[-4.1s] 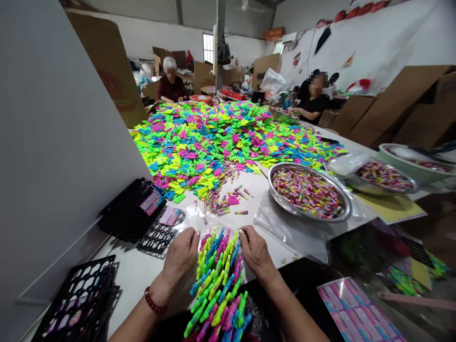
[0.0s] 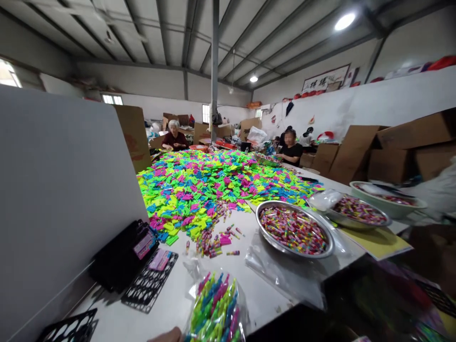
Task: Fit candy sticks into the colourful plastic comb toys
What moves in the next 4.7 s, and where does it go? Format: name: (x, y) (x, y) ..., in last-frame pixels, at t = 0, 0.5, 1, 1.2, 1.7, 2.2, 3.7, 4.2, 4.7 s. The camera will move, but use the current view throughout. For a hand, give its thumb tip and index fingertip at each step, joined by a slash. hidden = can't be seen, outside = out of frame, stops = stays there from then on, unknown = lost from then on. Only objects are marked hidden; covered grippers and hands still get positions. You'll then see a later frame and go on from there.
clear plastic bag of comb toys: hidden hidden outside (201, 309) (161, 302) hidden hidden hidden outside

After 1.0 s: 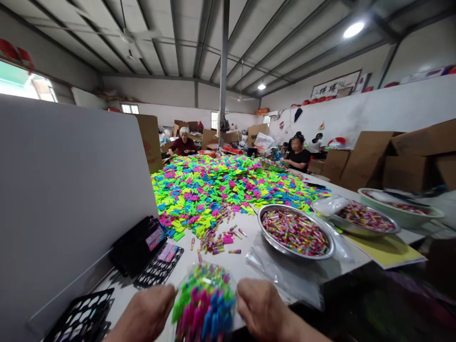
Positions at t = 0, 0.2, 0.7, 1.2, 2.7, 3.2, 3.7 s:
clear plastic bag of comb toys: (204, 302) (202, 282) (170, 276) hidden outside outside outside
left hand: (171, 288)/(166, 305) (176, 248)/(166, 264) (128, 221)/(136, 228) unknown
right hand: (235, 298)/(238, 305) (236, 242)/(241, 255) (182, 217)/(189, 234) unknown

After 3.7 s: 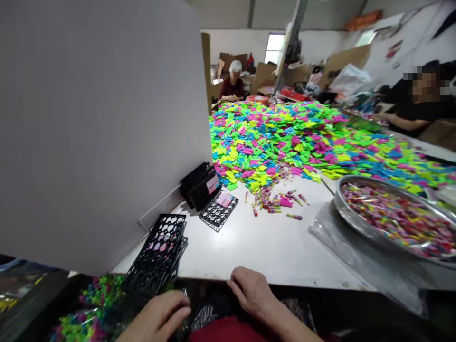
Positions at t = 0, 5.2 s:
black perforated plastic tray: (219, 210) (218, 220)
right hand: (231, 281)/(233, 286) (283, 217)/(279, 214)

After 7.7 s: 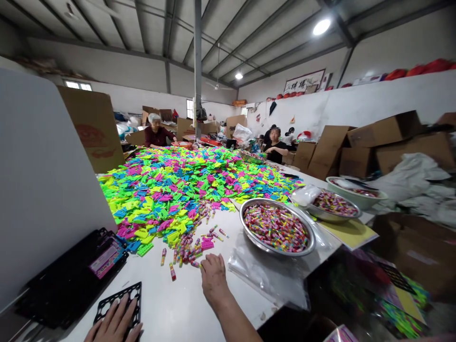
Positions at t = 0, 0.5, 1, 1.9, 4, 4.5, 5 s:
black perforated plastic tray: hidden hidden (119, 321) (114, 331) stops
right hand: (203, 267)/(199, 267) (203, 266)/(199, 266) (243, 278)/(240, 272) (286, 278)/(284, 281) (200, 252)/(200, 242) (204, 258)/(203, 259) (209, 256)/(203, 246)

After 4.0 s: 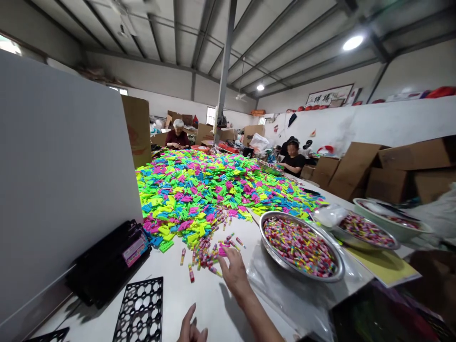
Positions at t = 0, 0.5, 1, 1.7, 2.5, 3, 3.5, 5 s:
yellow plastic comb toy: hidden hidden hidden (191, 232) (194, 321) outside outside outside
candy stick with red cap: hidden hidden hidden hidden (210, 327) outside hidden outside
right hand: (220, 257)/(219, 247) (220, 265)/(218, 265) (227, 264)/(221, 252) (213, 270)/(209, 265) (196, 327)/(195, 331) outside (284, 305)/(285, 303) outside

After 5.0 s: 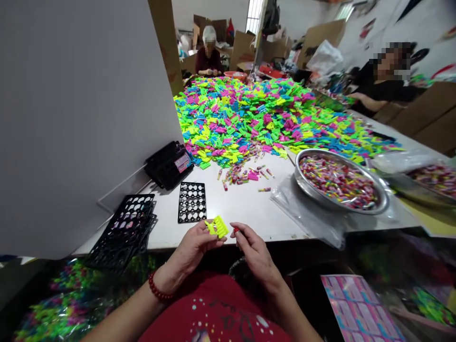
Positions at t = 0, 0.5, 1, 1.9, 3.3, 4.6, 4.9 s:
yellow plastic comb toy: (217, 227) (217, 236) (221, 236) (218, 238) (227, 210) stops
green plastic comb toy: hidden hidden hidden hidden (212, 163) (220, 212) (220, 215)
candy stick with red cap: (236, 230) (229, 238) (232, 238) (229, 239) (240, 210) stops
candy stick with red cap: hidden hidden hidden hidden (317, 190) (231, 215) (230, 217)
left hand: (222, 237)/(219, 224) (223, 235)/(223, 235) (227, 235)/(223, 234) (229, 238)/(221, 238) (214, 165)/(210, 166) (225, 215)/(220, 209) (225, 218)/(219, 214)
right hand: (235, 232)/(229, 225) (231, 241)/(226, 235) (234, 239)/(232, 236) (228, 240)/(229, 244) (311, 192)/(306, 184) (233, 216)/(230, 213) (233, 218)/(229, 216)

